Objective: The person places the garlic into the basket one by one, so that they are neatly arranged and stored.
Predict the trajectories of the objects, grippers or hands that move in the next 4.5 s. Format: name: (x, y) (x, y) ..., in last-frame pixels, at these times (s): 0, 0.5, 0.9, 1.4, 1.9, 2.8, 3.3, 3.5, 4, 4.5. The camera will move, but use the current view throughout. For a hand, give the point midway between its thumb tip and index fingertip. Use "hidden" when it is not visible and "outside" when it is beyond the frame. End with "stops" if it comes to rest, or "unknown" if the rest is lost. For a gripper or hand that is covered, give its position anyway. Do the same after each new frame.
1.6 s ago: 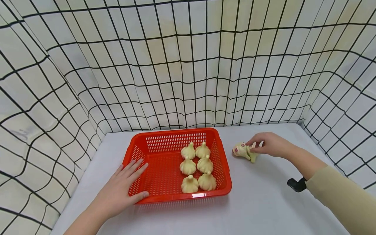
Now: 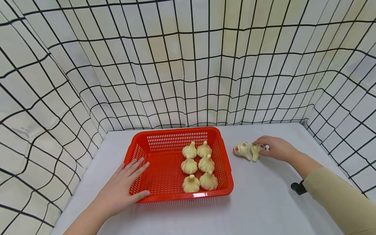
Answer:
white garlic bulb: (256, 151) (258, 152) (260, 156) (258, 167) (254, 170) (257, 171) stops
right hand: (248, 149) (251, 150) (252, 154) (249, 163) (245, 166) (253, 167) (255, 167) (257, 167) (255, 168) (254, 169)

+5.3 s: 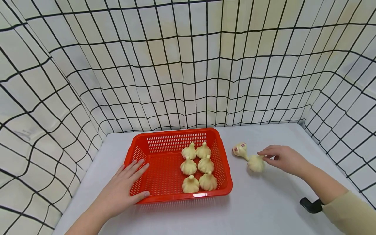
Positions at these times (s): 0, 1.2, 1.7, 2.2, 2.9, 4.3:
white garlic bulb: (256, 163) (219, 134) (195, 134) (179, 141) (175, 152) (174, 155)
right hand: (253, 157) (214, 126) (188, 126) (171, 134) (166, 145) (166, 149)

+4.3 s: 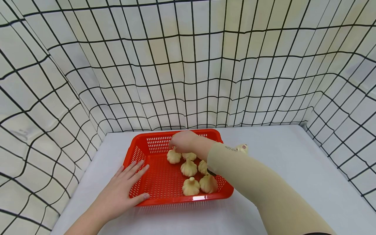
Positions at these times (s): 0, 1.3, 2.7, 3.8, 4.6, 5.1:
white garlic bulb with reddish base: (242, 149) (242, 149) (242, 149) (240, 154) (246, 162) (246, 166)
right hand: (166, 150) (189, 131) (235, 151) (229, 154) (235, 160) (234, 162)

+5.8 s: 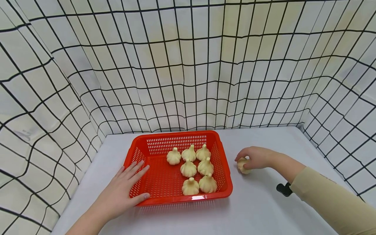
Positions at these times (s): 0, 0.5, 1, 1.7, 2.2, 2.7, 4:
white garlic bulb with reddish base: (244, 166) (246, 165) (246, 165) (248, 161) (243, 149) (228, 139) (176, 152)
right hand: (232, 164) (237, 160) (243, 159) (244, 153) (238, 140) (223, 131) (167, 144)

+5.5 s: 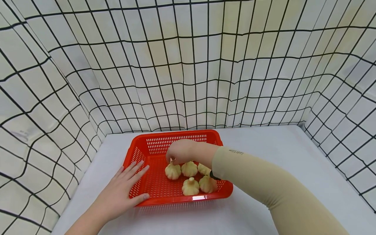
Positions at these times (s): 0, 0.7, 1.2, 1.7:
right hand: (164, 164) (166, 155) (181, 144) (207, 142)

